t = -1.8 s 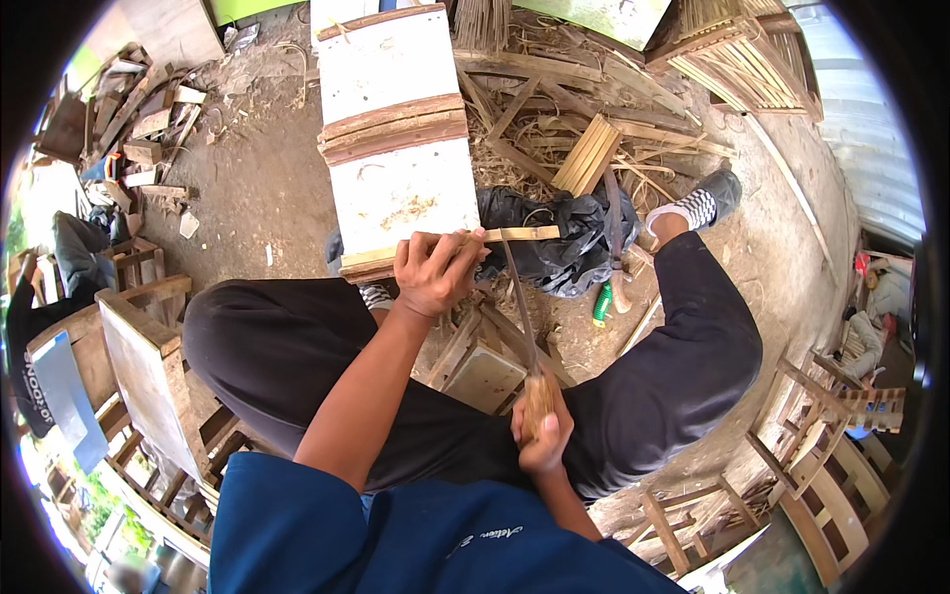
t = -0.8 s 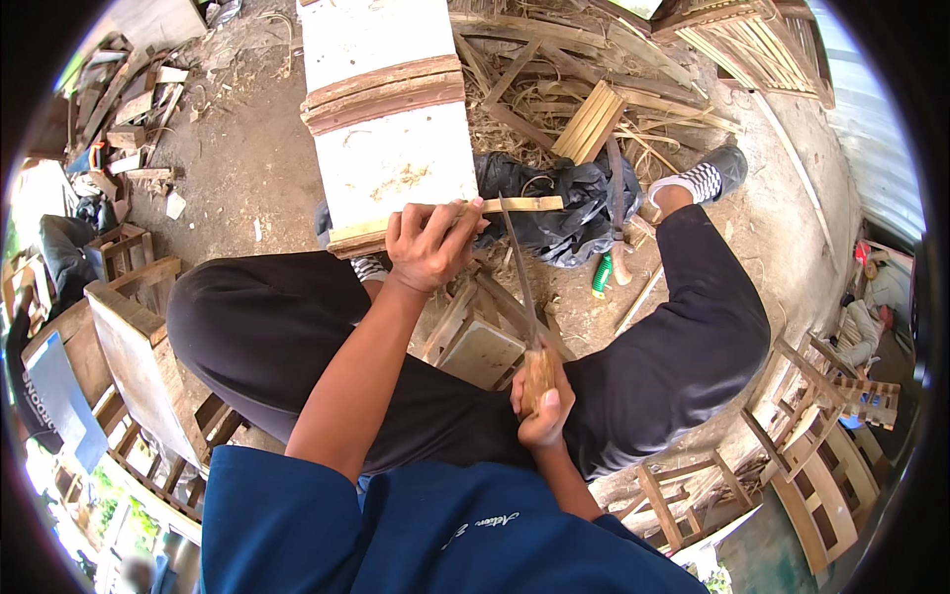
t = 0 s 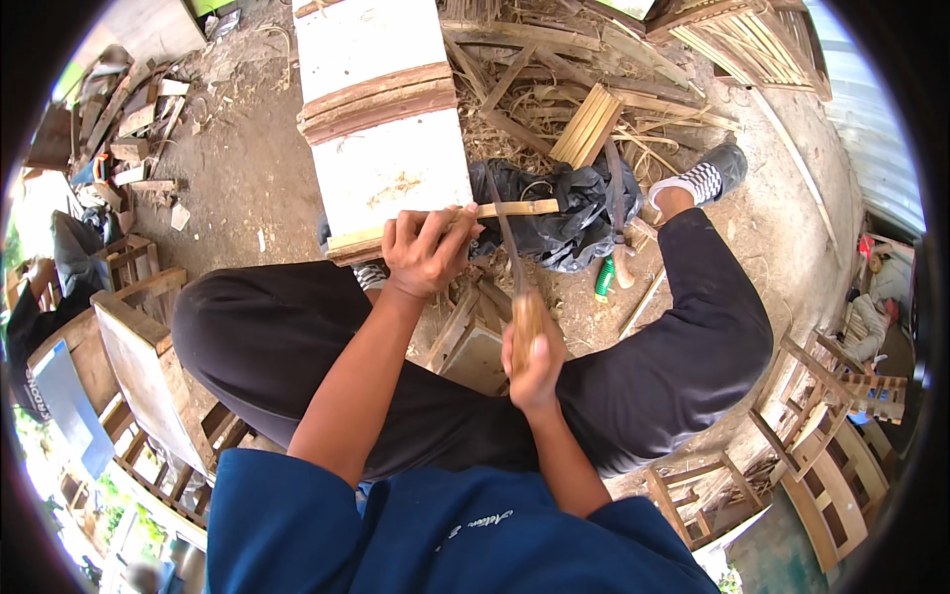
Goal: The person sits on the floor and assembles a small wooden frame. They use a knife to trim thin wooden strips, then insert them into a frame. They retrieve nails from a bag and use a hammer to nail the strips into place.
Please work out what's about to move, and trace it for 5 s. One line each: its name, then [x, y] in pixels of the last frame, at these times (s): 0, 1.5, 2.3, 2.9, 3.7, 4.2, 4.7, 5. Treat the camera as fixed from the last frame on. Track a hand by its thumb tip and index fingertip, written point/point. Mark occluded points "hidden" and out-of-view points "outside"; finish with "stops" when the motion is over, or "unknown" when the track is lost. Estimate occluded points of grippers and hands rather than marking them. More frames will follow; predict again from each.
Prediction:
hand saw with wooden handle: [518, 279] [540, 195] [542, 318] [525, 233] [545, 283] [542, 286] [519, 226] [541, 157]
right hand: [546, 343]/[522, 302] [560, 221]/[527, 211] [569, 368]/[541, 327] [558, 251]/[529, 285] [583, 336]/[559, 285] [582, 338]/[558, 290] [561, 253]/[528, 228] [579, 183]/[548, 152]

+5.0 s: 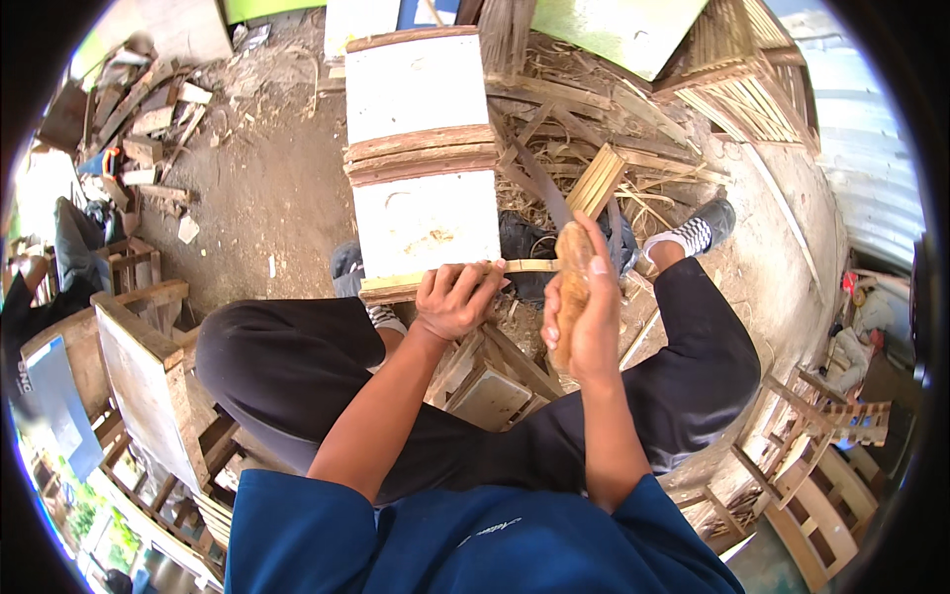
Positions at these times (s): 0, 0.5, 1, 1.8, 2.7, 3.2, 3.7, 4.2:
thin bamboo strip: [472, 270] [487, 252] [482, 234] [610, 169] [608, 191] [626, 201] [649, 200] [570, 153]
hand saw with wooden handle: [566, 226] [698, 237] [713, 260] [718, 151] [723, 157] [693, 188] [668, 183] [588, 227]
left hand: [496, 277]/[501, 263] [486, 256]/[491, 245] [492, 230]/[485, 225] [627, 183]/[618, 168] [647, 198]/[638, 179] [650, 209]/[647, 196] [656, 190]/[659, 184] [562, 45]/[615, 72]
right hand: [598, 253]/[570, 219] [696, 262]/[671, 248] [723, 280]/[685, 269] [703, 187]/[700, 161] [691, 199]/[675, 186] [711, 191]/[674, 182] [686, 175]/[664, 153] [560, 231]/[554, 211]

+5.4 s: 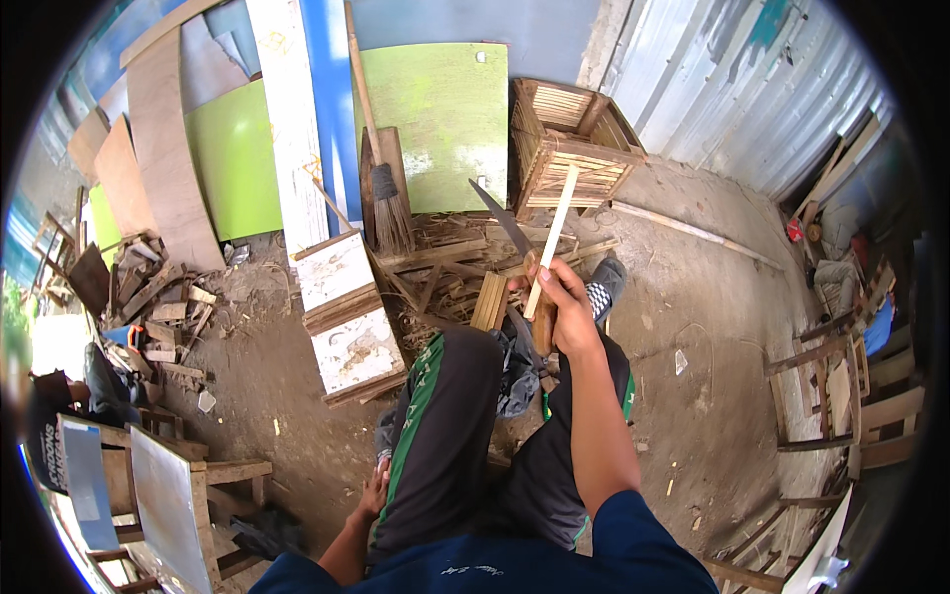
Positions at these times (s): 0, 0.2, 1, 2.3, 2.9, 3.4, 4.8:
thin bamboo strip: [552, 241] [534, 240] [493, 261] [459, 300] [446, 306] [508, 261] [416, 305]
hand saw with wooden handle: [525, 252] [506, 250] [453, 278] [493, 252] [489, 257] [549, 233] [481, 355]
left hand: [385, 475]/[387, 461] [379, 484]/[383, 472] [352, 402]/[365, 407] [384, 336]/[384, 331] [378, 336]/[375, 323] [472, 272]/[461, 263] [402, 281]/[407, 314]
right hand: [540, 270]/[530, 274] [524, 269]/[513, 274] [477, 299]/[458, 295] [505, 287]/[489, 273] [496, 294]/[482, 278] [550, 264]/[540, 244] [534, 384]/[547, 373]

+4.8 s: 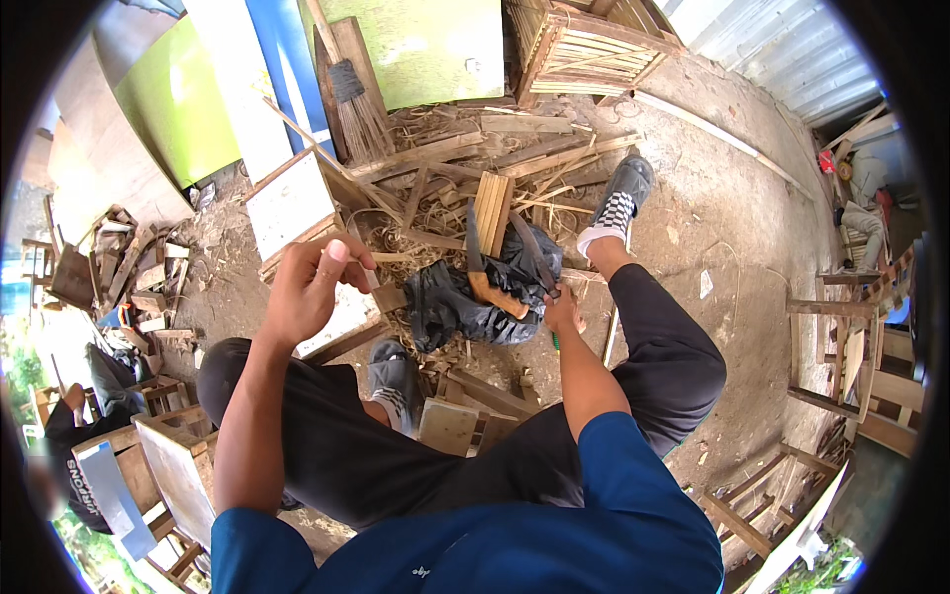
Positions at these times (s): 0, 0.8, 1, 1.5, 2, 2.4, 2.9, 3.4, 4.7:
thin bamboo strip: [374, 258] [392, 252] [423, 251] [441, 248] [401, 223] [405, 169] [437, 183] [439, 212] [330, 323]
long knife with dark handle: [537, 264] [551, 290] [561, 280] [594, 264] [590, 255] [581, 253] [548, 236] [552, 214] [344, 299]
left hand: [344, 235]/[368, 266] [359, 220]/[381, 254] [393, 214]/[414, 253] [412, 207]/[426, 246] [363, 207]/[388, 230] [370, 215]/[390, 200] [400, 212]/[411, 192] [381, 191]/[378, 199] [330, 326]/[320, 319]
right hand: [543, 299]/[558, 285] [545, 307]/[556, 306] [552, 305]/[559, 308] [577, 296]/[580, 300] [575, 285]/[568, 293] [567, 283]/[576, 285] [561, 284]/[574, 270] [560, 264]/[577, 254] [377, 364]/[365, 329]

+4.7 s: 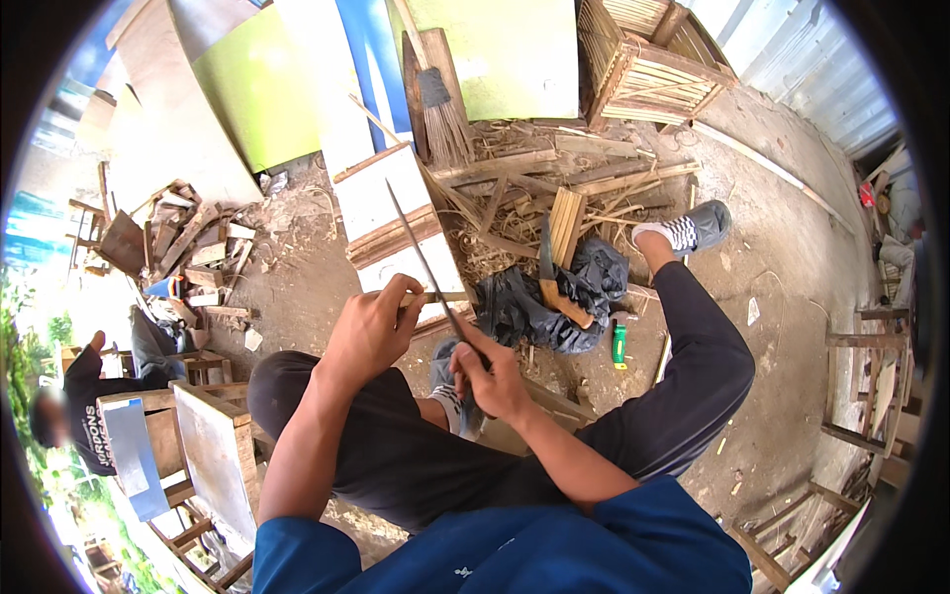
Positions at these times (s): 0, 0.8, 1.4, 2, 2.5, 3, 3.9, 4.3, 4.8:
thin bamboo strip: [423, 298] [433, 303] [435, 297] [442, 300] [430, 328] [420, 336] [416, 348] [420, 342] [407, 340]
long knife with dark handle: [433, 282] [443, 289] [451, 290] [455, 281] [446, 302] [429, 309] [435, 329] [448, 325] [430, 315]
left hand: [423, 302]/[414, 293] [428, 310]/[422, 300] [426, 302]/[415, 292] [349, 243]/[387, 302] [346, 281]/[379, 340] [346, 284]/[376, 339] [332, 302]/[369, 356] [337, 307]/[374, 361] [320, 308]/[358, 361]
right hand: [459, 347]/[449, 314] [473, 345]/[459, 321] [473, 339]/[467, 317] [478, 336]/[472, 311] [471, 354]/[467, 325] [468, 365]/[467, 333] [470, 374]/[468, 342] [473, 365]/[471, 335] [460, 368]/[458, 339]

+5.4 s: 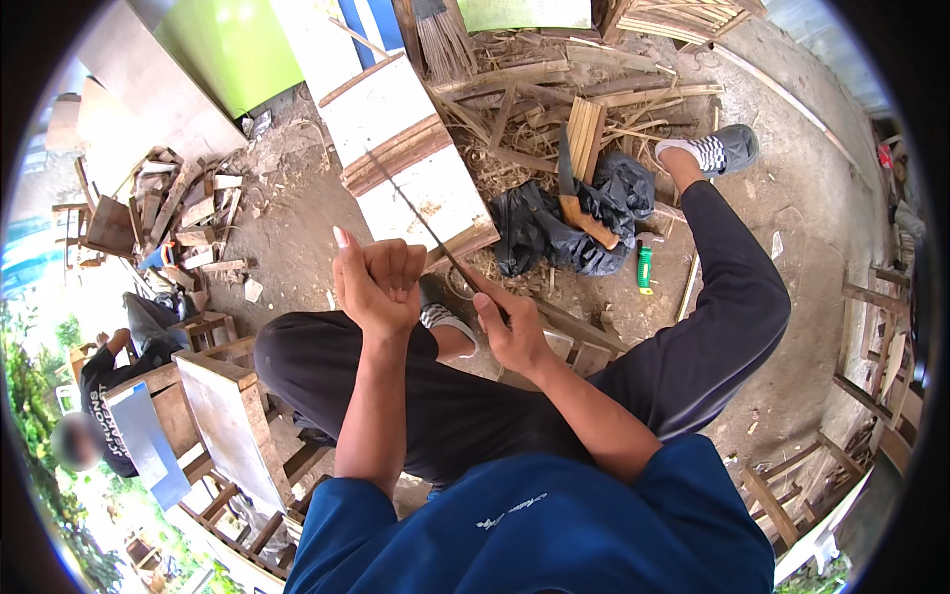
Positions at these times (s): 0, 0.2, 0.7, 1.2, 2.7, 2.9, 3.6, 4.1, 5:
thin bamboo strip: [429, 264] [424, 258] [434, 253] [420, 241] [409, 221] [410, 214] [378, 220] [358, 233] [387, 210]
hand saw with wooden handle: [568, 200] [568, 200] [568, 200] [568, 200] [586, 209] [605, 210] [610, 204] stops
long knife with dark handle: [442, 248] [429, 248] [461, 240] [472, 228] [646, 225] stops
small wooden frame with bamboo slats: [549, 132] [549, 132] [549, 132] [549, 132] [549, 132] [549, 132] [550, 133] [580, 78] [418, 187]
left hand: [324, 228]/[367, 295] [319, 224]/[362, 289] [333, 218]/[372, 286] [288, 244]/[370, 263] [367, 169]/[379, 149] [372, 166]/[385, 146] [337, 186]/[349, 166] [292, 192]/[300, 171] [330, 165]/[342, 154]
right hand: [475, 296]/[466, 261] [471, 296]/[463, 262] [479, 289]/[474, 256] [500, 273]/[499, 246] [593, 251]/[601, 224] [599, 246]/[616, 220] [560, 157]/[604, 138] [598, 113]/[641, 97] [452, 186]/[466, 142]

